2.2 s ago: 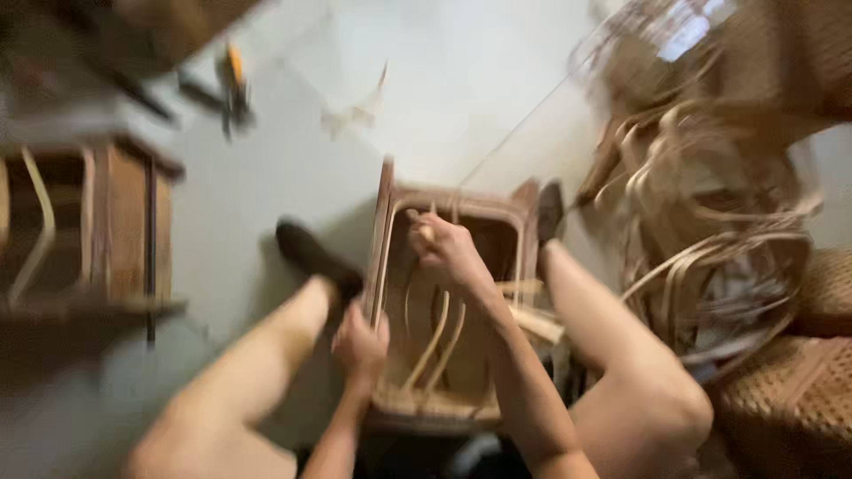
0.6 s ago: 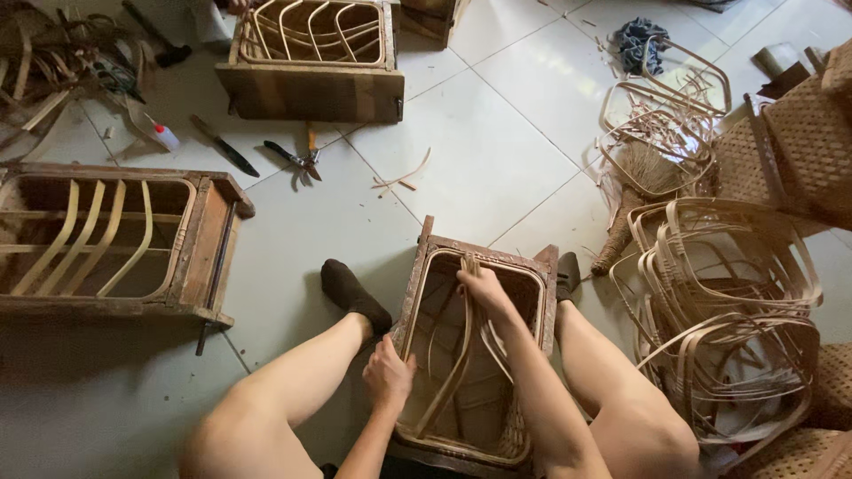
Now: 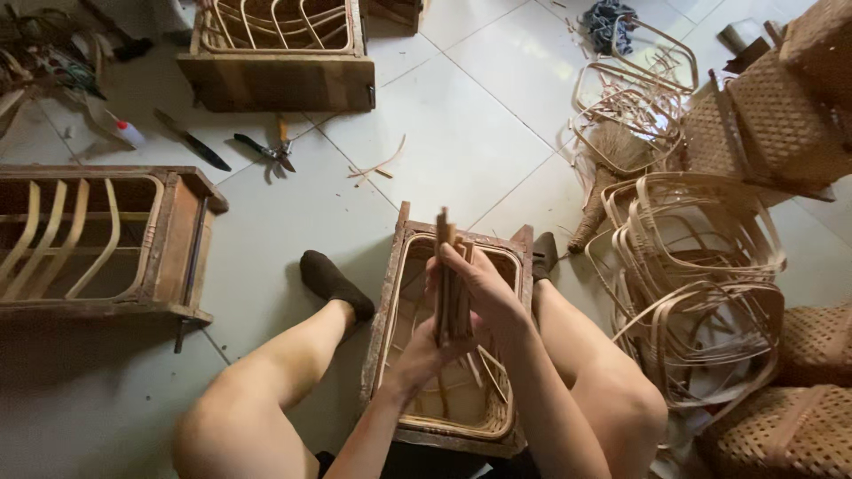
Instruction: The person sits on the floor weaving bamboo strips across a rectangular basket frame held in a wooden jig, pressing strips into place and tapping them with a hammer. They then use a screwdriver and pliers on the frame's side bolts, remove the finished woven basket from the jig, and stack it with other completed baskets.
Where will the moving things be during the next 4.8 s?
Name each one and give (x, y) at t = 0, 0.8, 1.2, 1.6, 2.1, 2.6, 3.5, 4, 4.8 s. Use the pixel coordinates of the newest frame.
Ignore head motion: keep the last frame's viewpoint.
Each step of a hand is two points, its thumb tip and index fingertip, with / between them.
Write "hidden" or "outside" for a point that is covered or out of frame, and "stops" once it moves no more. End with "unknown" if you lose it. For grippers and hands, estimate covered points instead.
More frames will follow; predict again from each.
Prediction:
wooden clamp jig: (450, 339) (450, 339) (450, 339) (450, 339) (414, 275) (440, 331) (452, 310) (452, 320) (453, 326)
bundle of wide bamboo strips: (450, 282) (338, 296) (413, 240) (259, 142) (187, 158) stops
pair of bamboo bracing sticks: hidden hidden hidden hidden hidden (449, 328) (427, 341) (424, 321) (563, 308)
left hand: (472, 339)/(472, 316) (377, 293)/(370, 278) (398, 296)/(382, 290) (378, 296)/(355, 288) (395, 310)/(368, 293) (397, 336)/(378, 315) (388, 337)/(366, 315) (388, 334)/(368, 312) (391, 318)/(369, 310)
right hand: (447, 246)/(435, 259) (402, 326)/(390, 285) (434, 274)/(426, 261) (292, 165)/(290, 144) (383, 234)/(381, 217) (443, 316)/(453, 321) (420, 339)/(430, 340) (408, 344)/(411, 332) (556, 312)/(581, 294)

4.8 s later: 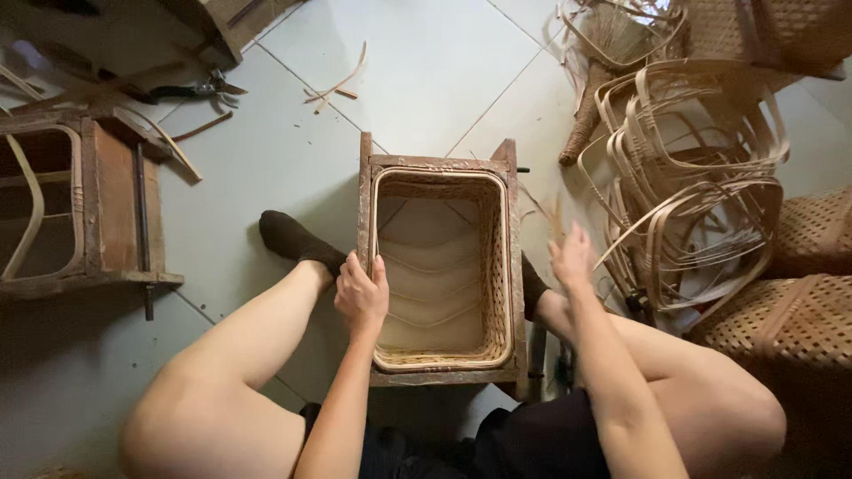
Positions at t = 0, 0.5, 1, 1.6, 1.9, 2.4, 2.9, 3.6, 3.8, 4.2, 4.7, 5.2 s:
bunch of thin bamboo splints: (433, 279) (419, 303) (422, 285) (421, 270) (425, 290) (426, 241) (441, 290) (562, 238) (560, 255) stops
long flat bamboo strip: hidden hidden hidden hidden hidden hidden hidden hidden hidden (491, 250) (491, 267) (487, 270)
left hand: (377, 257)/(353, 251) (371, 263)/(346, 257) (371, 264)/(346, 257) (373, 264)/(348, 257) (375, 266)/(350, 260) (381, 262)/(356, 257) (384, 256)/(359, 251) (349, 238)/(323, 242) (357, 246)/(327, 248) (365, 249)/(329, 248) (415, 287)/(381, 273) (458, 294)/(449, 279)
right hand: (548, 231)/(574, 209) (402, 327)/(401, 325) (407, 302)/(408, 298) (404, 269)/(401, 255) (418, 292)/(418, 286) (409, 265)/(407, 247) (430, 286)/(422, 273) (551, 217)/(547, 197) (481, 253)/(483, 247) (469, 298)/(492, 288) (476, 326)/(495, 315) (481, 361)/(491, 348)

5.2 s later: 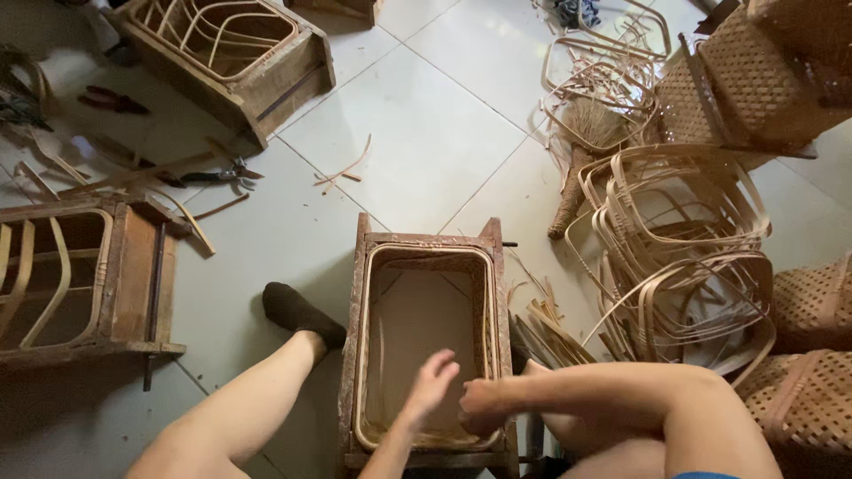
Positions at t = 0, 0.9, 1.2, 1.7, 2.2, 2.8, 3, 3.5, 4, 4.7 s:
wooden clamp jig: (426, 349) (426, 349) (426, 349) (426, 349) (426, 349) (426, 349) (419, 330) (413, 328) (414, 331) (416, 317)
rectangular woven basket: (429, 349) (429, 349) (429, 349) (429, 349) (429, 349) (429, 349) (419, 338) (411, 334) (412, 337) (415, 323)
long flat bamboo strip: (487, 339) (478, 322) (598, 233) (576, 272) (549, 341) hidden hidden hidden hidden hidden
dark metal socket wrench: hidden hidden hidden hidden (547, 399) (537, 388) (521, 321) (480, 273) (490, 268) (498, 270)
left hand: (455, 365)/(447, 349) (464, 357)/(467, 345) (335, 368)/(328, 337) (397, 444)/(409, 408) (379, 430)/(389, 399) (282, 279)/(278, 254) (317, 264)/(300, 258) (316, 269)/(307, 274) (321, 271)/(314, 273) (342, 273)/(343, 287)
right hand: (481, 439)/(491, 425) (467, 436)/(472, 425) (557, 341)/(545, 337) (595, 321)/(602, 304) (530, 424)/(549, 407) (530, 386)/(539, 369) (528, 308)/(520, 296) (467, 270)/(464, 264) (467, 253)/(468, 255) (464, 266)/(473, 268)

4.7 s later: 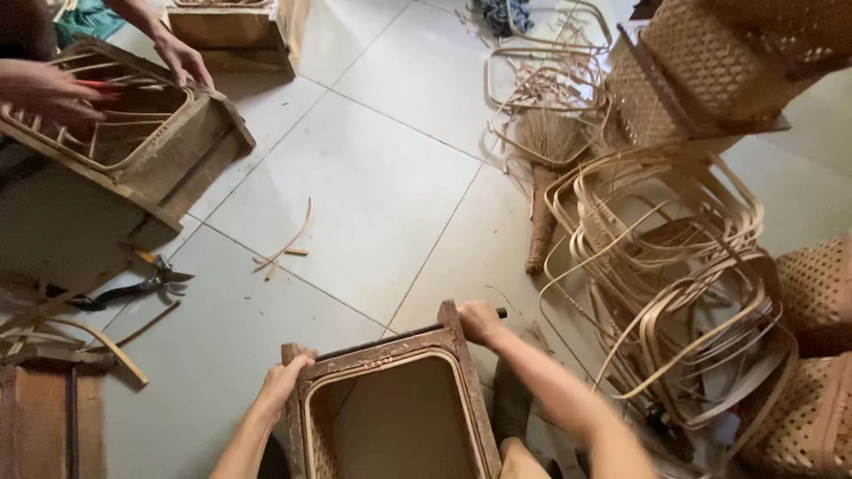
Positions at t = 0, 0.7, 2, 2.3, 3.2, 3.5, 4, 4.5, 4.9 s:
wooden clamp jig: (393, 412) (400, 417) (361, 333) (353, 334) (356, 331) (357, 333) (351, 329) (351, 330) (339, 333)
rectangular woven basket: (393, 422) (404, 426) (361, 333) (353, 334) (356, 331) (357, 333) (352, 330) (352, 330) (339, 333)
dark metal socket wrench: (482, 315) (514, 324) (512, 403) (483, 433) (486, 435) (490, 431) (481, 435) stops
left hand: (309, 357)/(315, 369) outside/(313, 446) (295, 462)/(285, 456) (286, 477)/(279, 476) outside (287, 478)/outside outside (277, 478)/outside outside
right hand: (444, 319)/(454, 318) (495, 328)/(496, 318) (514, 415)/(518, 395) (468, 456)/(462, 436) (469, 462)/(466, 442) (471, 439)/(478, 432) (465, 455)/(466, 446) outside/(470, 452) (473, 430)/(464, 417)

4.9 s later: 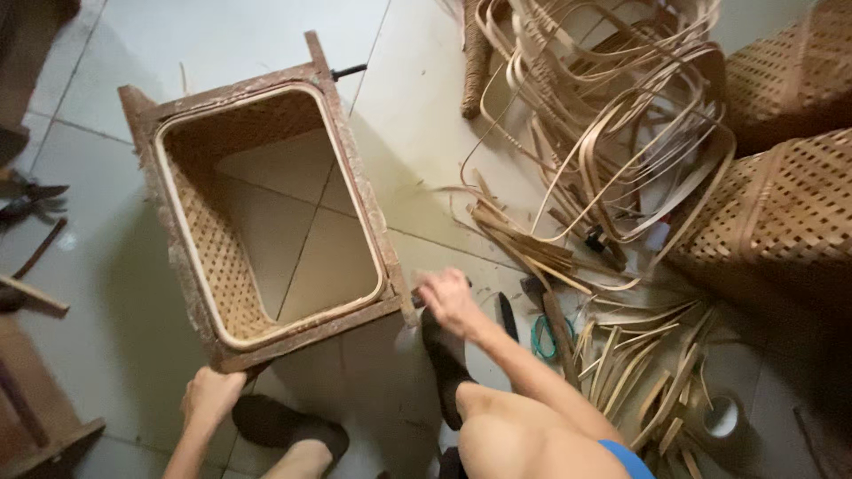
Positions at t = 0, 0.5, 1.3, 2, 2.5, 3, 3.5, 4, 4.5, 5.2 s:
wooden clamp jig: (266, 220) (264, 216) (260, 219) (264, 222) (263, 217) (266, 215) (296, 209) (301, 207) (314, 202) (328, 285)
rectangular woven basket: (266, 220) (264, 216) (260, 219) (264, 222) (263, 217) (266, 215) (297, 209) (299, 207) (315, 202) (329, 289)
dark metal socket wrench: (442, 290) (443, 291) (442, 290) (443, 291) (445, 287) (472, 300) (425, 317) (423, 307) (457, 253) (477, 304)
left hand: (241, 370)/(221, 377) (238, 374)/(216, 382) (232, 373)/(212, 375) (237, 371)/(220, 372) (236, 370)/(217, 375) (241, 371)/(226, 370) (296, 361)/(281, 367) (300, 359)/(281, 363) (312, 334)/(302, 336) (264, 380)/(251, 384)
right hand: (429, 286)/(421, 277) (423, 288)/(414, 277) (424, 294)/(413, 284) (422, 290)/(417, 282) (423, 291)/(416, 280) (460, 319)/(441, 313) (416, 359)/(391, 356) (419, 334)/(395, 331) (447, 264)/(454, 250) (481, 320)/(480, 305)

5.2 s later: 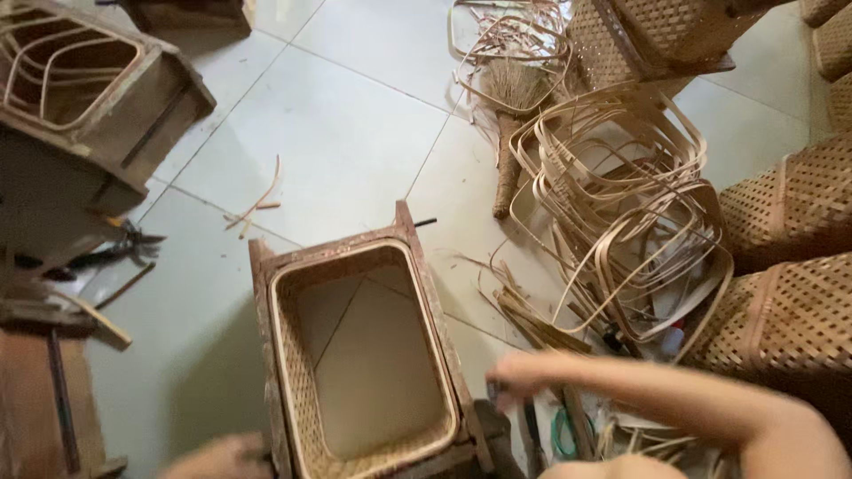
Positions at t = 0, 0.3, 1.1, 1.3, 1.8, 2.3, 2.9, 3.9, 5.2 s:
wooden clamp jig: (362, 359) (362, 359) (347, 351) (348, 354) (344, 352) (348, 353) (347, 356) (340, 347) (342, 348)
rectangular woven basket: (362, 362) (362, 362) (346, 360) (347, 363) (343, 360) (347, 362) (346, 364) (339, 355) (341, 356)
dark metal socket wrench: (495, 390) (461, 237) (434, 236) (434, 235) (431, 241) (421, 242) (433, 238) (420, 242) (434, 238)
left hand: (277, 443)/(261, 448) (270, 262)/(250, 268) (257, 280)/(256, 300) (258, 282)/(256, 302) (255, 282)/(250, 303) (261, 282)/(260, 301) (258, 285)/(245, 309) (259, 277)/(259, 292) (266, 279)/(261, 298)
right hand: (499, 406)/(499, 392) (451, 241)/(448, 232) (401, 226)/(407, 231) (404, 226)/(406, 226) (407, 233)/(412, 238) (408, 260)/(403, 249) (407, 229)/(408, 227) (411, 265)/(408, 245) (411, 247)/(416, 247)

